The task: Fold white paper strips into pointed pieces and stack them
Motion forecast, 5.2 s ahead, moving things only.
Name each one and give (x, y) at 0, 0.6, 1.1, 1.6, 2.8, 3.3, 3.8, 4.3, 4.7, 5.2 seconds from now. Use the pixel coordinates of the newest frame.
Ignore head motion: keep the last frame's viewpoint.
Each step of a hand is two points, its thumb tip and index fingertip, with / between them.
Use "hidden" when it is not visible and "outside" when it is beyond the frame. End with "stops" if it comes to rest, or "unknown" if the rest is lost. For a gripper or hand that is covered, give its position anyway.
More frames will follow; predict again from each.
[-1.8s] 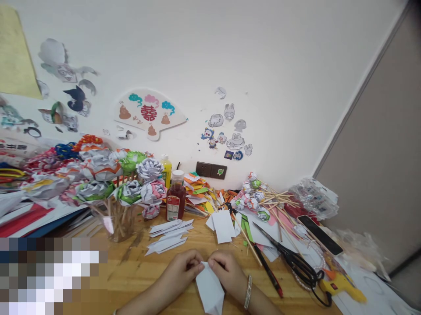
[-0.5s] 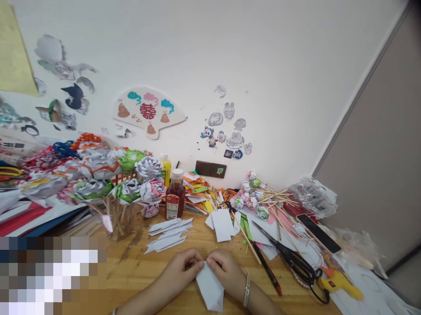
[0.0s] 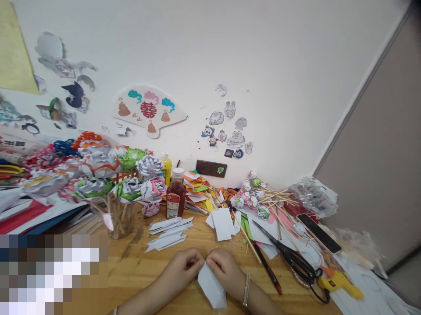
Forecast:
white paper folded into a pointed strip: (212, 285) (213, 287) (212, 287) (212, 286) (210, 286) (210, 282) (202, 250) (201, 256) stops
left hand: (206, 261)/(203, 270) (205, 260)/(202, 272) (206, 263)/(204, 275) (206, 264)/(201, 276) (207, 265)/(200, 278) (207, 259)/(199, 274) (195, 240)/(196, 243) (197, 245)/(196, 247) stops
right hand: (208, 259)/(207, 270) (206, 262)/(206, 271) (207, 260)/(206, 269) (206, 261)/(207, 268) (208, 260)/(206, 267) (209, 255)/(210, 264) (212, 247)/(211, 253) (211, 250)/(210, 247) (213, 252)/(214, 248) (214, 248)/(215, 248)

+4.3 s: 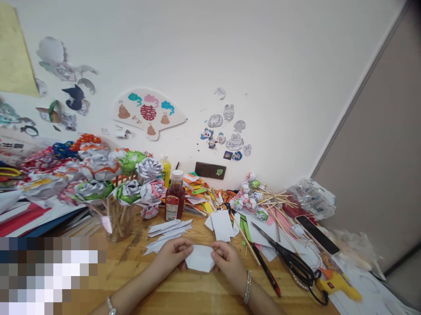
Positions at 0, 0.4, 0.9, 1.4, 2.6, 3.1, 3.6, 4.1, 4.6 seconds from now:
white paper folded into a pointed strip: (200, 258) (200, 257) (201, 256) (201, 260) (203, 265) (203, 270) (204, 271) (204, 268) (202, 267)
left hand: (196, 247)/(195, 250) (195, 247)/(197, 245) (196, 247)/(196, 247) (198, 247)/(195, 255) (199, 260)/(198, 261) (198, 264)/(200, 265) (200, 264)/(202, 266) (200, 260)/(198, 269) (198, 258)/(196, 267)
right hand: (211, 252)/(209, 249) (212, 254)/(213, 250) (213, 250)/(214, 251) (214, 252)/(214, 255) (210, 254)/(208, 255) (207, 262)/(205, 262) (207, 261)/(205, 262) (209, 258)/(206, 251) (211, 255)/(211, 249)

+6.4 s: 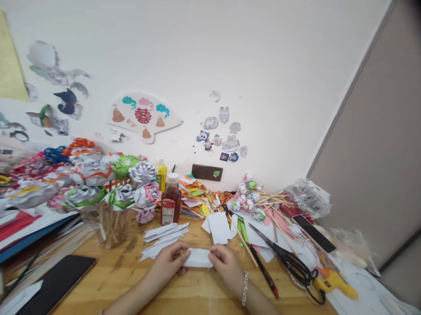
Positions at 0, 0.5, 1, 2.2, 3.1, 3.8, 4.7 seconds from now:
white paper folded into a pointed strip: (198, 258) (199, 258) (200, 258) (198, 270) (200, 273) (201, 270) (200, 266)
left hand: (193, 250)/(192, 254) (193, 251)/(191, 254) (192, 255)/(194, 252) (201, 266)/(200, 270) (202, 266)/(200, 274) (202, 261)/(196, 273) (199, 256)/(193, 268)
right hand: (208, 254)/(208, 256) (209, 252)/(208, 252) (211, 252)/(209, 253) (202, 267)/(199, 269) (204, 266)/(200, 271) (204, 261)/(202, 271) (206, 257)/(203, 263)

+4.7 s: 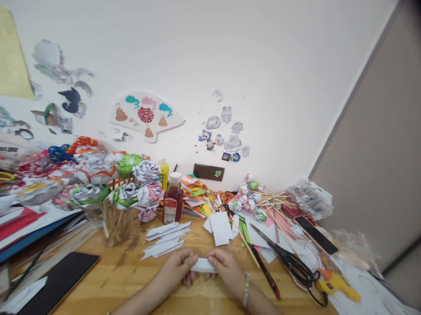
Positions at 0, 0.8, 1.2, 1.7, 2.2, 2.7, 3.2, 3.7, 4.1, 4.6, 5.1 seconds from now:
left hand: (201, 255)/(195, 267) (199, 262)/(201, 266) (198, 262)/(201, 270) (202, 268)/(203, 270) (202, 262)/(199, 273) (200, 261)/(197, 274) (200, 258)/(198, 274) (200, 255)/(197, 273) (200, 257)/(197, 274) (200, 256)/(197, 274) (204, 261)/(199, 276)
right hand: (208, 256)/(204, 262) (207, 259)/(204, 263) (206, 259)/(203, 265) (206, 260)/(203, 265) (206, 259)/(203, 265) (206, 260)/(202, 265) (206, 260)/(202, 264) (206, 260)/(202, 264) (205, 260)/(202, 264) (205, 261)/(202, 264) (204, 266)/(203, 265)

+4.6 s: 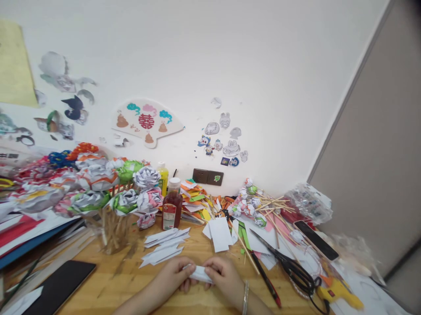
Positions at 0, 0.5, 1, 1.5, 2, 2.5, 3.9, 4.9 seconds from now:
white paper folded into a pointed strip: (200, 274) (200, 278) (201, 278) (203, 280) (201, 284) (199, 278) (199, 273) (200, 268)
left hand: (199, 263)/(196, 282) (203, 268)/(198, 284) (204, 270)/(199, 285) (202, 270)/(199, 287) (198, 274)/(197, 291) (198, 269)/(196, 282) (200, 274)/(199, 277) (200, 267)/(198, 261)
right hand: (204, 269)/(202, 272) (204, 274)/(202, 273) (204, 273)/(202, 276) (204, 270)/(202, 278) (203, 274)/(200, 282) (203, 271)/(200, 278) (204, 271)/(203, 271) (204, 272)/(204, 268)

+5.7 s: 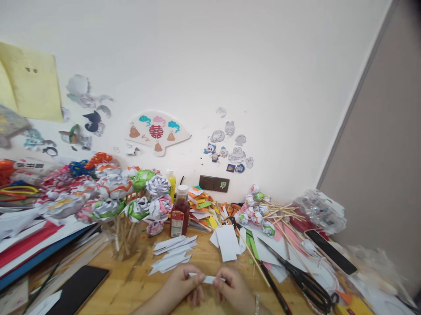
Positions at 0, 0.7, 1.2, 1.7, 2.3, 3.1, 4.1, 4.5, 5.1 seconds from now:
white paper folded into a pointed strip: (208, 279) (207, 285) (210, 272) (212, 270) (213, 268) (172, 259) stops
white rectangular paper slip: (228, 242) (228, 242) (228, 242) (228, 242) (228, 242) (222, 233) (199, 255) (205, 254) (200, 256)
right hand: (215, 278)/(217, 288) (215, 281)/(221, 299) (225, 263)/(225, 280) (227, 262)/(229, 281) (230, 258)/(234, 275) (214, 243)/(215, 243) (208, 273)/(200, 264) (220, 261)/(212, 264) (212, 273)/(206, 272)

